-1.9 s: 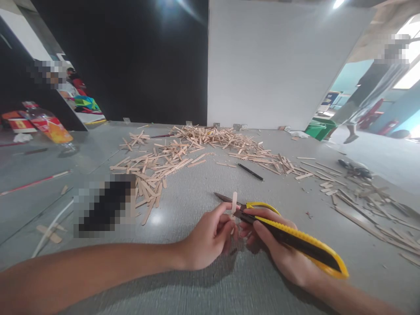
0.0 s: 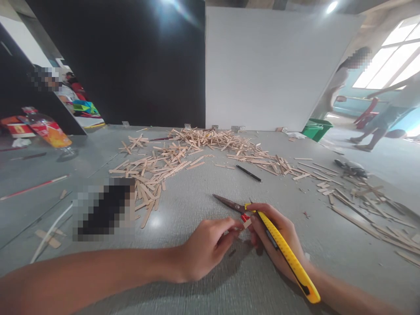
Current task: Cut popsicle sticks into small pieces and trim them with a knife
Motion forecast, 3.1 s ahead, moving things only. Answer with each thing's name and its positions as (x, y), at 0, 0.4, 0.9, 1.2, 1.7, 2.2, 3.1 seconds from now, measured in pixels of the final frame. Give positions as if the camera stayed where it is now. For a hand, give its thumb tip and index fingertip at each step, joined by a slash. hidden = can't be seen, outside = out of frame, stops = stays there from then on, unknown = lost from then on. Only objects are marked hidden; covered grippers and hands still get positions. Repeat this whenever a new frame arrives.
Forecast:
yellow and black utility knife: (283, 249) (281, 250) (281, 253) (281, 254) (278, 256) (283, 253) (282, 249)
notched wooden popsicle stick: (245, 225) (243, 227) (244, 226) (243, 227) (240, 228) (239, 226) (242, 215)
left hand: (238, 232)/(246, 233) (236, 232)/(240, 239) (235, 235)/(245, 238) (234, 233)/(239, 239) (219, 243)/(235, 242) (213, 244)/(232, 239) (233, 221)/(235, 228)
right hand: (251, 216)/(245, 212) (250, 217)/(244, 213) (249, 218)/(243, 214) (248, 219)/(242, 215) (246, 223)/(241, 221) (246, 219)/(244, 218) (250, 214)/(247, 208)

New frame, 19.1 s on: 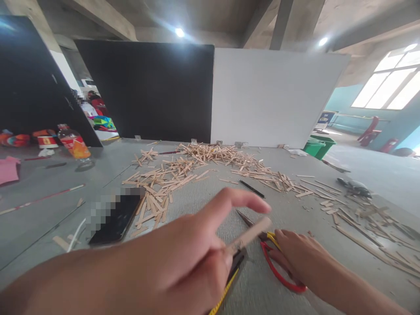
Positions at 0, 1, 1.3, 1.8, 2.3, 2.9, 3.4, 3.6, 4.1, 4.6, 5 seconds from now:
yellow and black utility knife: (229, 278) (229, 278) (229, 278) (230, 299) (304, 267) (255, 237) (251, 230) (253, 231) (255, 233) (258, 232) (254, 233)
scissors with red and yellow handles: (266, 241) (259, 235) (257, 227) (255, 223) stops
notched wooden popsicle stick: (248, 235) (249, 220) (247, 212) (236, 193) (232, 217) (234, 225) (237, 228) (237, 228) (238, 227) stops
left hand: (202, 251)/(227, 216) (233, 217)/(246, 222) (231, 206)/(237, 216) (242, 199)/(235, 205) (240, 227)/(238, 233) (241, 234)/(240, 237) (246, 236)/(244, 238) (245, 236)/(243, 240) (245, 244)/(244, 241) (246, 242)/(243, 241) (245, 239)/(244, 239)
right hand: (272, 246)/(280, 259) (266, 241)/(271, 251) (266, 240)/(253, 232) (244, 275)/(229, 261) (258, 243)/(260, 244) (258, 244)/(253, 232) (255, 247)/(246, 235) (254, 248)/(246, 234) (253, 246)/(243, 236) (251, 241)/(242, 237) (254, 244)/(244, 234)

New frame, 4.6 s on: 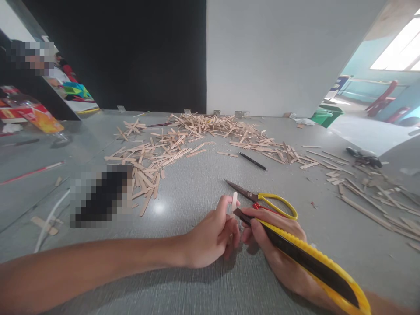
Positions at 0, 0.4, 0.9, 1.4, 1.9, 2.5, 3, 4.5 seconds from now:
notched wooden popsicle stick: (234, 203) (235, 200) (240, 199) (240, 202) (238, 220) (224, 207) (230, 202) (233, 203)
left hand: (244, 219)/(240, 217) (243, 217)/(242, 216) (232, 205)/(241, 205) (241, 209)/(242, 208) (228, 215)/(233, 212) (235, 207)/(232, 210) (239, 207)/(234, 208) (246, 217)/(238, 212)
right hand: (251, 219)/(240, 215) (254, 222)/(243, 212) (268, 216)/(260, 203) (261, 212)/(255, 200) (252, 211)/(244, 208) (253, 214)/(244, 205) (252, 212)/(245, 204) (254, 216)/(242, 208)

